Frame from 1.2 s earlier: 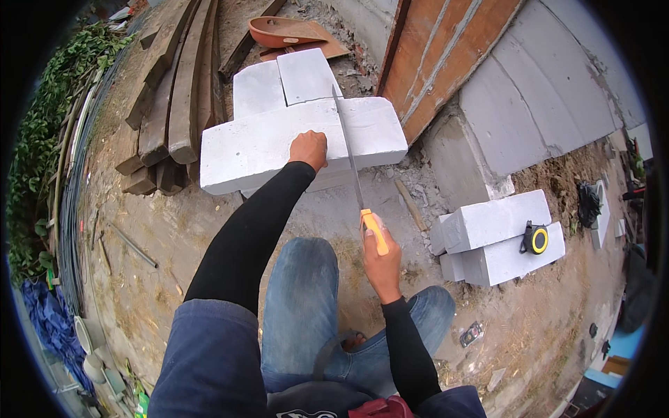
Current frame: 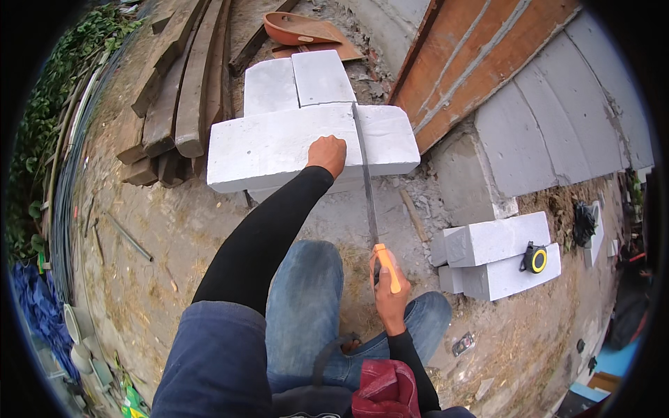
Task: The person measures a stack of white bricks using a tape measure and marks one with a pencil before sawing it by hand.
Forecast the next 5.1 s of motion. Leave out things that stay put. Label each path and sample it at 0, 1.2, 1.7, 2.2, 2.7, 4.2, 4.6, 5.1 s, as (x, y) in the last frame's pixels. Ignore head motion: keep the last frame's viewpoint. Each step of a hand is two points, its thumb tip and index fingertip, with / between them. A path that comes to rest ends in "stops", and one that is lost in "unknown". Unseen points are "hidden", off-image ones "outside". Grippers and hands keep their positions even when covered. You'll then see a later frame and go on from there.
hand saw with orange handle: (371, 209) (370, 216) (376, 238) (379, 241) (376, 234) (371, 160) stops
left hand: (338, 166)/(333, 154) (333, 167)/(328, 155) (335, 165)/(330, 154) (338, 164)/(334, 153) (337, 160)/(333, 152) (331, 159)/(327, 142) (332, 158)/(326, 145) (332, 160)/(325, 146)
right hand: (385, 267)/(387, 254) (383, 270)/(384, 258) (390, 292)/(393, 275) (393, 293)/(397, 276) (392, 288)/(393, 274) (383, 201)/(377, 198) stops

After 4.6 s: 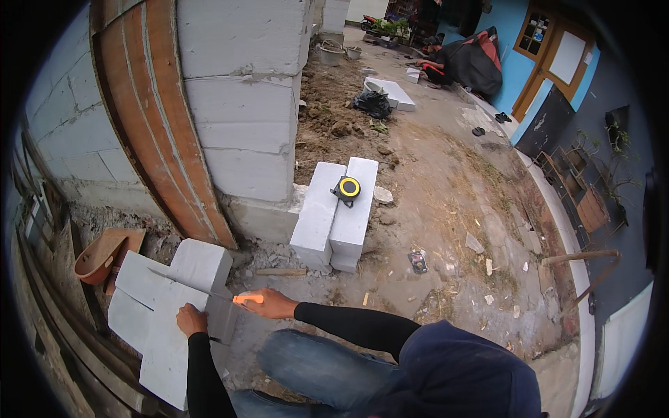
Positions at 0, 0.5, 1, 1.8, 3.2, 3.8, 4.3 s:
right hand: (247, 303)/(244, 300) (249, 304)/(245, 299) (249, 304)/(245, 298) (249, 302)/(245, 297) (253, 303)/(250, 298) (272, 308)/(268, 304) (269, 306)/(265, 302)

